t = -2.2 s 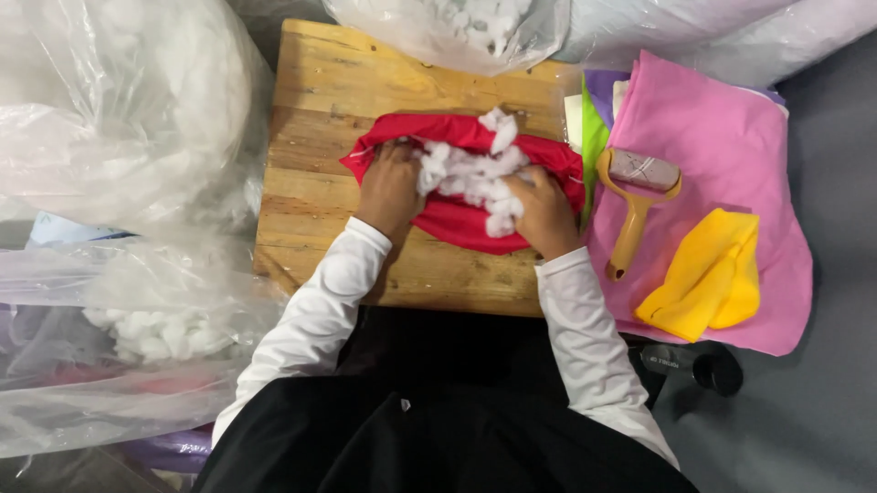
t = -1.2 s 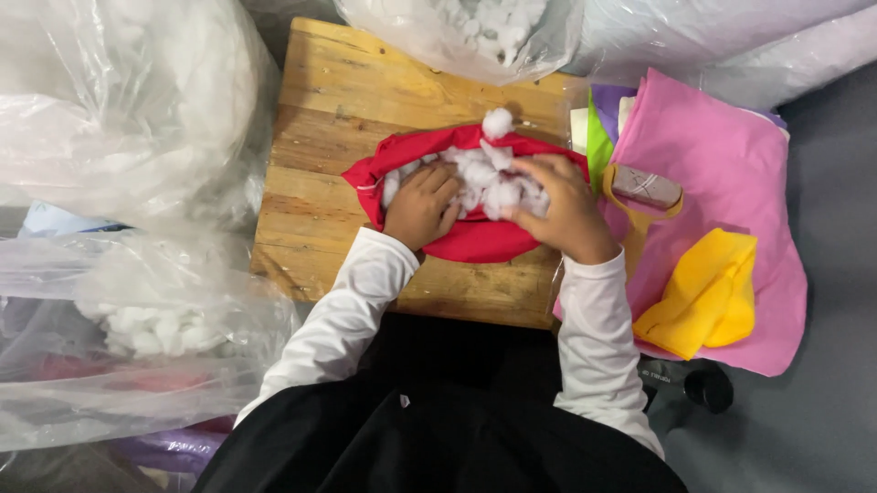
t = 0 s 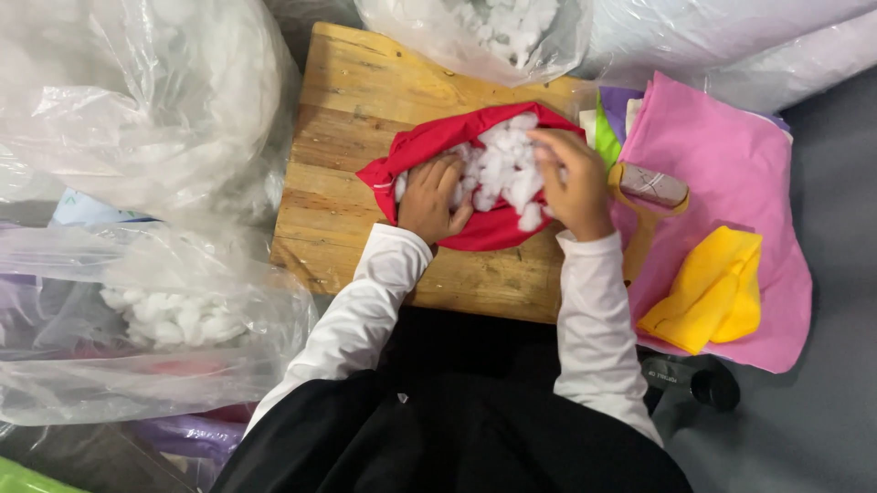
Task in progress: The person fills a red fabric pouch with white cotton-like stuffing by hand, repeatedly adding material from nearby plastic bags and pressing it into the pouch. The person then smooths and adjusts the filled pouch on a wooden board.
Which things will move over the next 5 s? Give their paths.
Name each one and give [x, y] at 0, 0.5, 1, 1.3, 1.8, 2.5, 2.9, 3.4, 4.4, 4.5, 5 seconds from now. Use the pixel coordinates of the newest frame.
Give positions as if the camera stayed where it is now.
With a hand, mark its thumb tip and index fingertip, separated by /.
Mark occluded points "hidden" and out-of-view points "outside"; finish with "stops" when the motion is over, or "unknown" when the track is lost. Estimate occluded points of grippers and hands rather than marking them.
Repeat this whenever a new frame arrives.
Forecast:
red fabric pouch: [473, 175] [481, 173] [479, 175] [487, 184] [458, 192] [456, 178] [460, 165] [456, 170] [399, 120] [402, 121] [407, 130]
white stuffing mass: [486, 171] [487, 172] [488, 175] [494, 172] [456, 186] [450, 188] [454, 167] [454, 174] [435, 159] stops
left hand: [468, 197]/[464, 167] [376, 168]/[373, 163] [358, 132]/[357, 124] [345, 138]/[360, 129] [360, 177]/[349, 158] [322, 140]/[330, 136] [374, 131]/[369, 106] [422, 188]/[423, 183] [368, 126]/[365, 111] [370, 128]/[367, 112] [381, 136]/[373, 116]
right hand: [541, 152]/[526, 135] [574, 172]/[560, 177] [591, 196]/[605, 194] [618, 207]/[627, 207] [559, 221]/[576, 199] [469, 206]/[486, 183] [498, 196]/[487, 151] [487, 169]/[486, 164] outside unknown

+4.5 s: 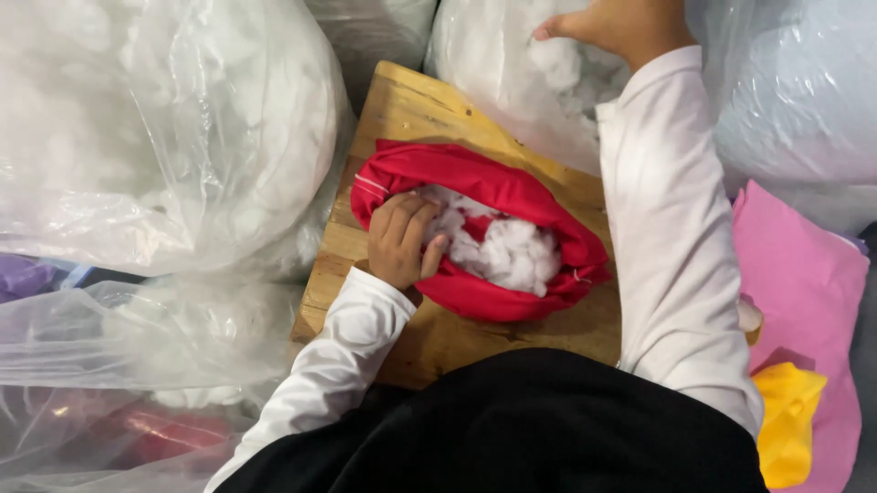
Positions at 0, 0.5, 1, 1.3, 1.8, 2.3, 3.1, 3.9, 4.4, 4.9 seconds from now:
red fabric pouch: [477, 229] [477, 229] [490, 248] [503, 271] [536, 346] [533, 339] [523, 319] [531, 325] [538, 334] [542, 341]
white stuffing mass: [493, 244] [493, 244] [493, 244] [493, 244] [493, 244] [545, 317] [521, 302] [548, 290] stops
handful of white stuffing: hidden [523, 24] [616, 105] [711, 190] [503, 321] [512, 360] [506, 318] [529, 324] [548, 355] [548, 349]
left hand: [440, 234]/[436, 207] [447, 235]/[440, 204] [429, 210]/[412, 184] [432, 260]/[424, 219] [474, 371]/[487, 304] [508, 348]/[519, 325] [482, 322]/[492, 302] [532, 329]/[537, 309] [545, 354]/[569, 312] [551, 371]/[577, 309]

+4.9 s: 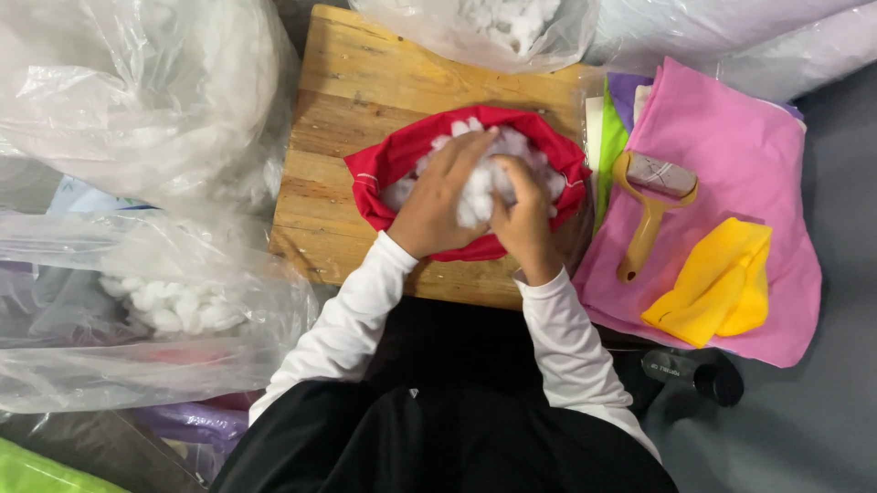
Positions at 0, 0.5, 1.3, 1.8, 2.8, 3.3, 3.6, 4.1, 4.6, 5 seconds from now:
red fabric pouch: [469, 179] [469, 179] [469, 179] [466, 176] [476, 184] [483, 189] [484, 184] [491, 192] stops
white stuffing mass: [482, 167] [483, 175] [483, 168] [473, 171] [480, 180] [482, 192] [480, 188] [497, 198] [482, 201] [488, 207]
left hand: [490, 219]/[490, 138] [435, 171]/[435, 150] [465, 186]/[457, 137] [448, 203]/[456, 170] [386, 177]/[373, 165] [382, 180]/[380, 162] [369, 171]/[351, 130] [378, 174]/[398, 174] [392, 202]/[391, 151] [426, 202]/[425, 156]
right hand: [496, 182]/[495, 158] [554, 166]/[546, 153] [502, 168]/[512, 131] [488, 187]/[489, 167] [583, 194]/[564, 191] [583, 208]/[587, 197] [619, 199]/[629, 203] [638, 216]/[636, 208] [610, 212]/[605, 203] [559, 217]/[560, 194]

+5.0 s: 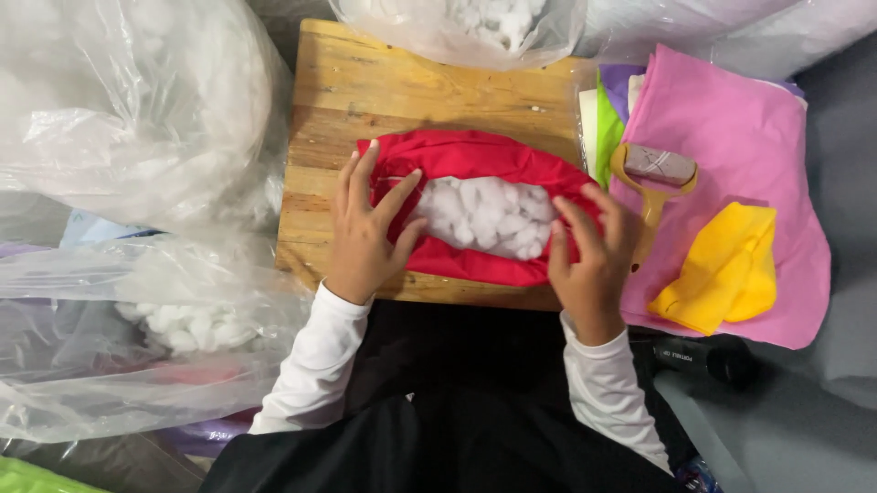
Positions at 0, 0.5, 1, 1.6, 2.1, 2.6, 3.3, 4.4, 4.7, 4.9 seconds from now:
red fabric pouch: [480, 207] [474, 198] [475, 196] [478, 196] [477, 202] [476, 204] [472, 175] [467, 168] [464, 187] [464, 187]
white stuffing mass: [482, 215] [471, 199] [471, 199] [473, 200] [473, 202] [471, 206] [482, 168] [470, 163] [474, 181] [474, 181]
left hand: [421, 215]/[416, 170] [392, 223]/[353, 155] [394, 215]/[361, 145] [395, 218]/[367, 150] [395, 217]/[386, 166] [392, 214]/[385, 166] [407, 215]/[383, 166] [455, 185]/[475, 150] [458, 33]/[464, 6] outside
right hand: [553, 220]/[553, 198] [457, 217]/[476, 196] [457, 218]/[476, 196] [456, 220]/[473, 195] [461, 219]/[478, 197] [459, 218]/[476, 199] [463, 205]/[450, 179] [478, 166]/[471, 142] [499, 41]/[492, 9] outside

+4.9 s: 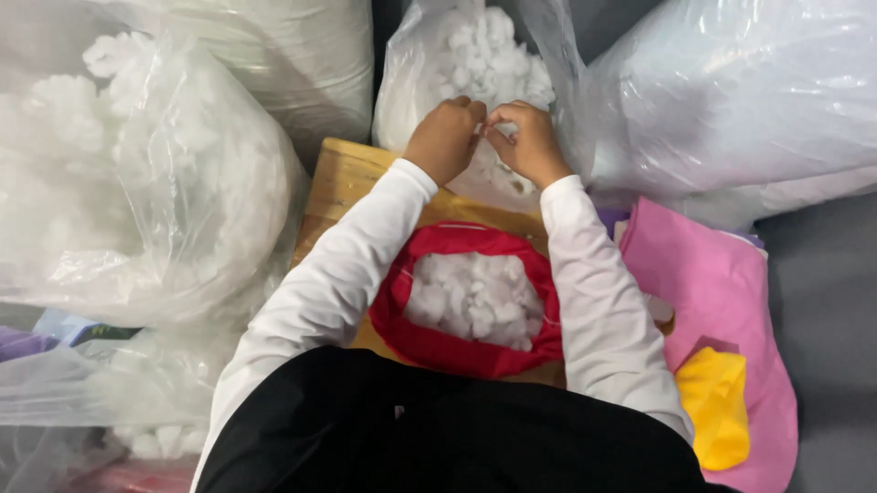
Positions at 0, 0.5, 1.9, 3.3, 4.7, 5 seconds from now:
handful of white stuffing: hidden [470, 155] [447, 378] [429, 357] [396, 334] [413, 353]
left hand: [472, 134]/[475, 121] [452, 171]/[453, 133] [466, 404]/[466, 356] [471, 397]/[459, 361] [414, 342]/[397, 317] [453, 361]/[432, 327]
right hand: [484, 136]/[482, 119] [476, 160]/[463, 135] [443, 403]/[458, 341] [481, 375]/[518, 343] [480, 364]/[477, 329] [440, 410]/[456, 380]

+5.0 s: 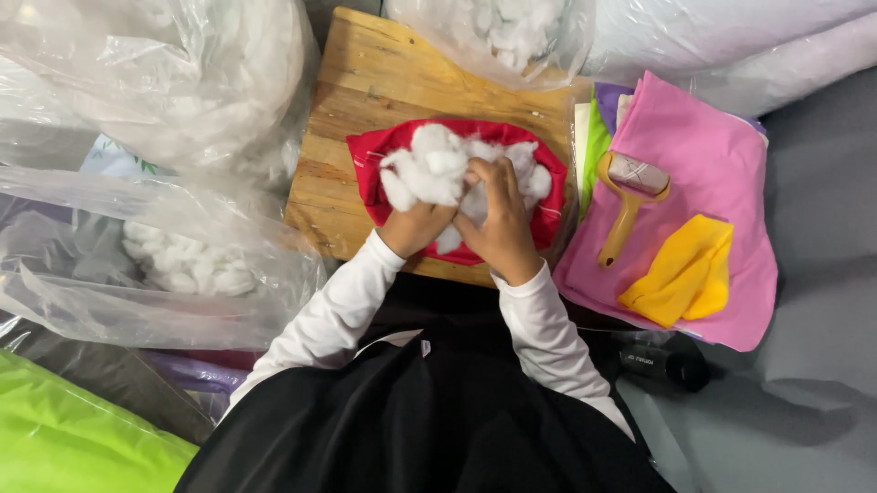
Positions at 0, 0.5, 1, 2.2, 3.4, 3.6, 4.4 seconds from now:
red fabric pouch: [459, 188] [459, 188] [459, 188] [459, 188] [464, 184] [464, 189] [509, 184]
white stuffing mass: [493, 181] [477, 187] hidden [467, 181] [465, 184] [469, 187] [502, 193]
handful of white stuffing: [426, 168] [381, 157] [437, 163] [450, 172] hidden hidden hidden
left hand: [461, 189]/[443, 164] [441, 177]/[420, 144] [451, 197]/[446, 158] [438, 202]/[442, 127] [383, 165]/[352, 140] [393, 174]/[387, 166] [401, 159]/[402, 113]
right hand: [450, 210]/[466, 167] [446, 196]/[455, 164] [484, 193]/[505, 139] [486, 187]/[497, 154] [578, 195]/[575, 187] [555, 192]/[542, 191] [626, 185]/[629, 174]

